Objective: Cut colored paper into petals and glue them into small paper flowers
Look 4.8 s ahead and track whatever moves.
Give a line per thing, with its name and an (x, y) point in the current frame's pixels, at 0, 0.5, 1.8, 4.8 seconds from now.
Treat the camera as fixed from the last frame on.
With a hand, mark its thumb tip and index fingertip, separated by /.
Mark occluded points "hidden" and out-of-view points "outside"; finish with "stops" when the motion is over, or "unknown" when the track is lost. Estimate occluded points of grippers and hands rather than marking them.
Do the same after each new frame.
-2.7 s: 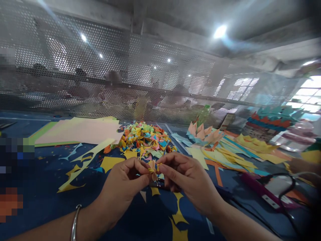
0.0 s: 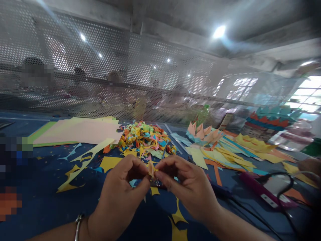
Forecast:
small yellow and peach paper flower: (151, 170) (152, 172) (144, 165) (157, 188)
left hand: (148, 177)/(147, 177) (151, 177)/(146, 173) (145, 165)/(139, 163) (160, 187)/(155, 185)
right hand: (157, 174)/(156, 174) (157, 176)/(155, 173) (161, 193)/(155, 193) unknown

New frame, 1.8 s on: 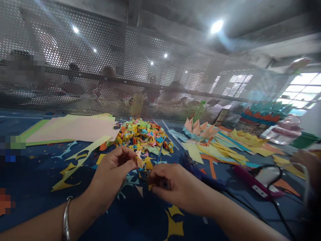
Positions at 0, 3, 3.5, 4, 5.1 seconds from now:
small yellow and peach paper flower: (140, 161) (153, 184) (152, 184) (148, 176) (145, 166)
blue hot glue gun: (206, 179) hidden hidden (213, 190) (211, 183)
left hand: (141, 162)/(135, 160) (156, 183)/(151, 181) (154, 184)/(150, 181) (149, 175)/(145, 172) (145, 167)/(141, 164)

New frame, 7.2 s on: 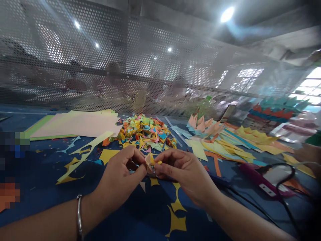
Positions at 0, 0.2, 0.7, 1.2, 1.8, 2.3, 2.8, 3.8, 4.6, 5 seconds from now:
left hand: (145, 165)/(143, 167) (145, 166)/(144, 168) (144, 164)/(142, 166) (146, 165)/(142, 168) (145, 167)/(144, 171) (145, 166)/(142, 171) (143, 165)/(140, 170) (143, 165)/(140, 167) (146, 158)/(145, 157) (148, 167)/(149, 156)
right hand: (155, 167)/(155, 163) (154, 167)/(156, 162) (156, 165)/(156, 161) (155, 164)/(157, 162) (153, 163)/(154, 163) (151, 163)/(153, 164) (150, 164)/(152, 161) (152, 166)/(152, 166) (157, 166)/(155, 172) (155, 173)/(153, 177)

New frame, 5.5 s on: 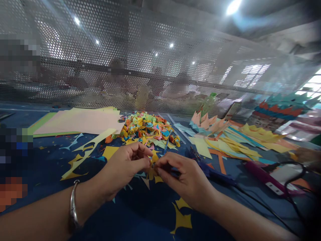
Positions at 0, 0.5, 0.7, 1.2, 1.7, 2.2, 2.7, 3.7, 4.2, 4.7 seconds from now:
small yellow and peach paper flower: (152, 165) (153, 165) (153, 164) (152, 168) (153, 169) (153, 169) (152, 166) (153, 159) (155, 130) hidden
left hand: (153, 161)/(152, 155) (154, 162)/(150, 157) (154, 161)/(149, 156) (155, 165)/(151, 160) (156, 166)/(151, 160) (155, 164)/(151, 158) (153, 161)/(148, 153) (161, 191)/(174, 196) outside outside
right hand: (160, 168)/(159, 174) (161, 168)/(159, 172) (160, 167)/(158, 171) (159, 169)/(155, 169) (160, 169)/(157, 171) (161, 169)/(158, 171) (160, 167)/(156, 167) (160, 161)/(160, 166) (157, 132)/(158, 135) (157, 129)/(159, 130)

